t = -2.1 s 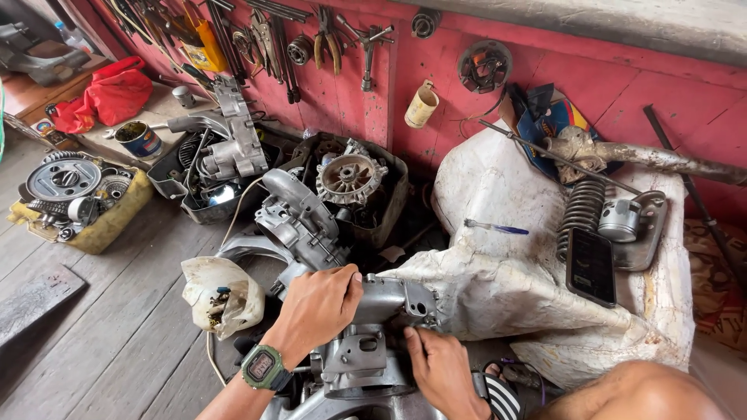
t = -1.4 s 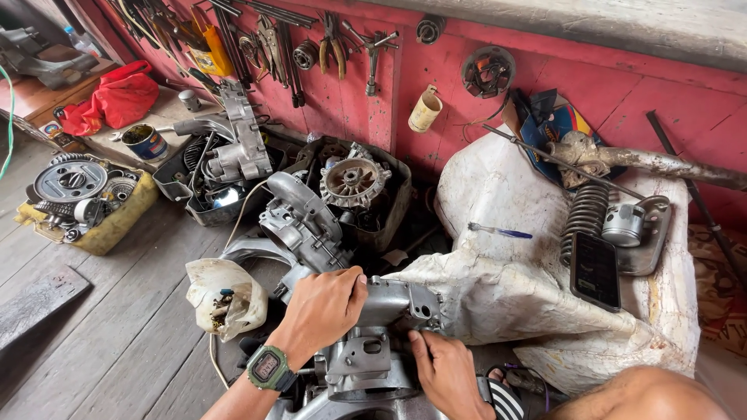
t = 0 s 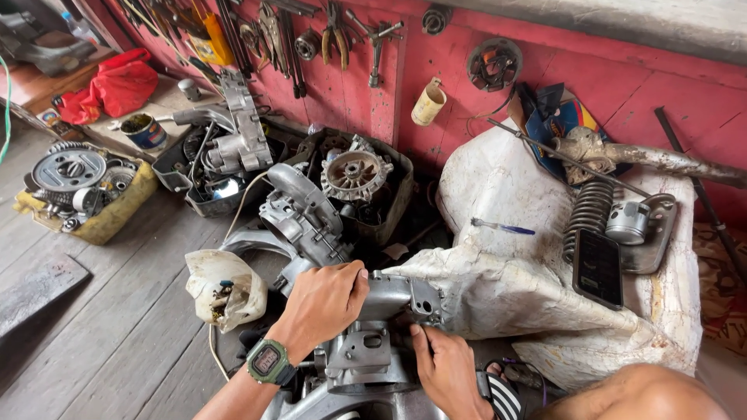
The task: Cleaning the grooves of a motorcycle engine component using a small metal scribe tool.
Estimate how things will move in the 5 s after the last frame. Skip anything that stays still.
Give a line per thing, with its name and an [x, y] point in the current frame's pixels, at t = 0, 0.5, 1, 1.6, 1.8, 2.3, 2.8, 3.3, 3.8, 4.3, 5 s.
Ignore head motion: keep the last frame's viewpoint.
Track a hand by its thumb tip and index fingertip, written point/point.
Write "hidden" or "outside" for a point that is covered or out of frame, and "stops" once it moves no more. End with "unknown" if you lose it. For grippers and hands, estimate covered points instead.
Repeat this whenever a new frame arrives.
right hand: [415, 329]/[429, 357] [417, 330]/[428, 356] [414, 334]/[416, 362] [415, 328]/[427, 357] [412, 333]/[412, 357] [407, 334]/[418, 359] [408, 333]/[418, 359] [407, 333]/[416, 357] [406, 334]/[414, 358] [411, 332]/[419, 356] [418, 328]/[431, 356]

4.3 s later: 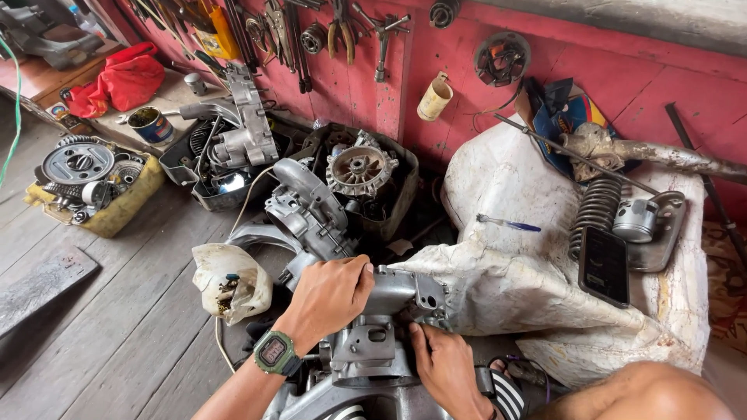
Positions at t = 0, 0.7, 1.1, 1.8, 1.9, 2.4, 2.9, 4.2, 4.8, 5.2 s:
left hand: [365, 267]/[352, 288] [365, 267]/[352, 288] [365, 268]/[351, 288] [363, 267]/[353, 288] [363, 267]/[353, 288] [364, 268]/[352, 287] [375, 250]/[389, 238] [410, 281]/[400, 254] [406, 282]/[377, 275] [406, 282]/[377, 276]

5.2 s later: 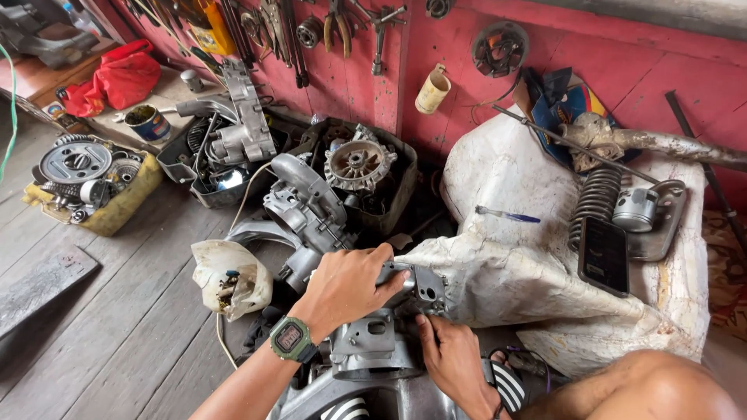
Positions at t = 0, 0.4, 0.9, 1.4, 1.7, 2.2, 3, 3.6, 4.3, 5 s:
left hand: [406, 277]/[376, 271] [406, 276]/[376, 272] [390, 264]/[378, 271] stops

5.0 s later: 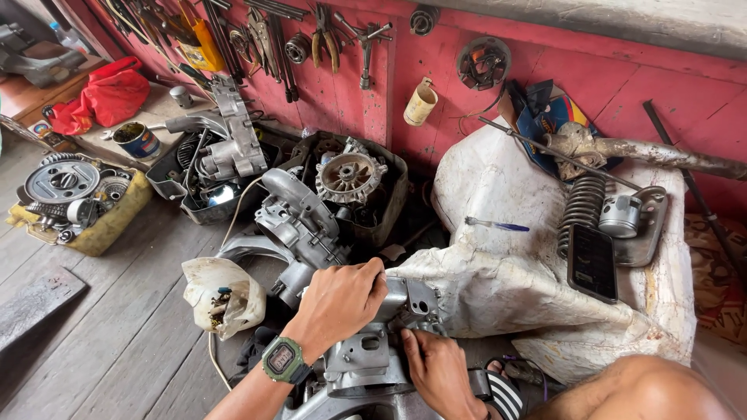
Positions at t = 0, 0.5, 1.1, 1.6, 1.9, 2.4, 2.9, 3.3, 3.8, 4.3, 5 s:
right hand: [405, 334]/[420, 359] [405, 334]/[419, 362] [413, 332]/[426, 357] [410, 334]/[423, 359] [411, 334]/[425, 362] [411, 329]/[427, 356] [416, 334]/[430, 360] [412, 334]/[427, 363] [411, 337]/[429, 370] [421, 335]/[433, 366] [414, 335]/[421, 364]

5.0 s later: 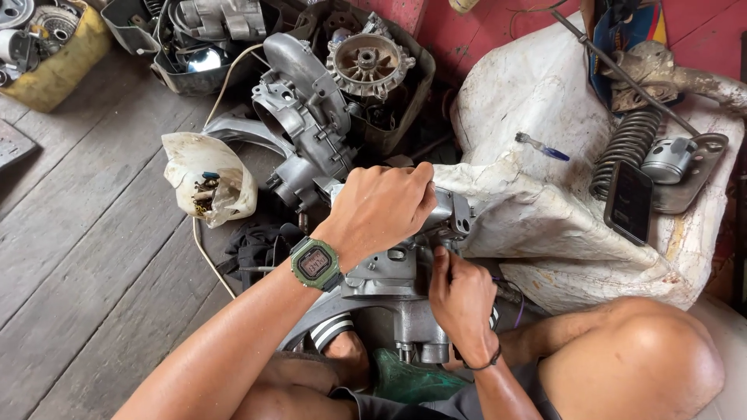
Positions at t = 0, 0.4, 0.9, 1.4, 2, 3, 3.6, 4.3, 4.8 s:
right hand: [442, 250]/[440, 278] [441, 252]/[440, 283] [445, 256]/[438, 288] [444, 255]/[440, 283] [435, 257]/[432, 286] [443, 255]/[433, 289] [442, 254]/[428, 286] [438, 253]/[423, 268] [434, 253]/[426, 274]

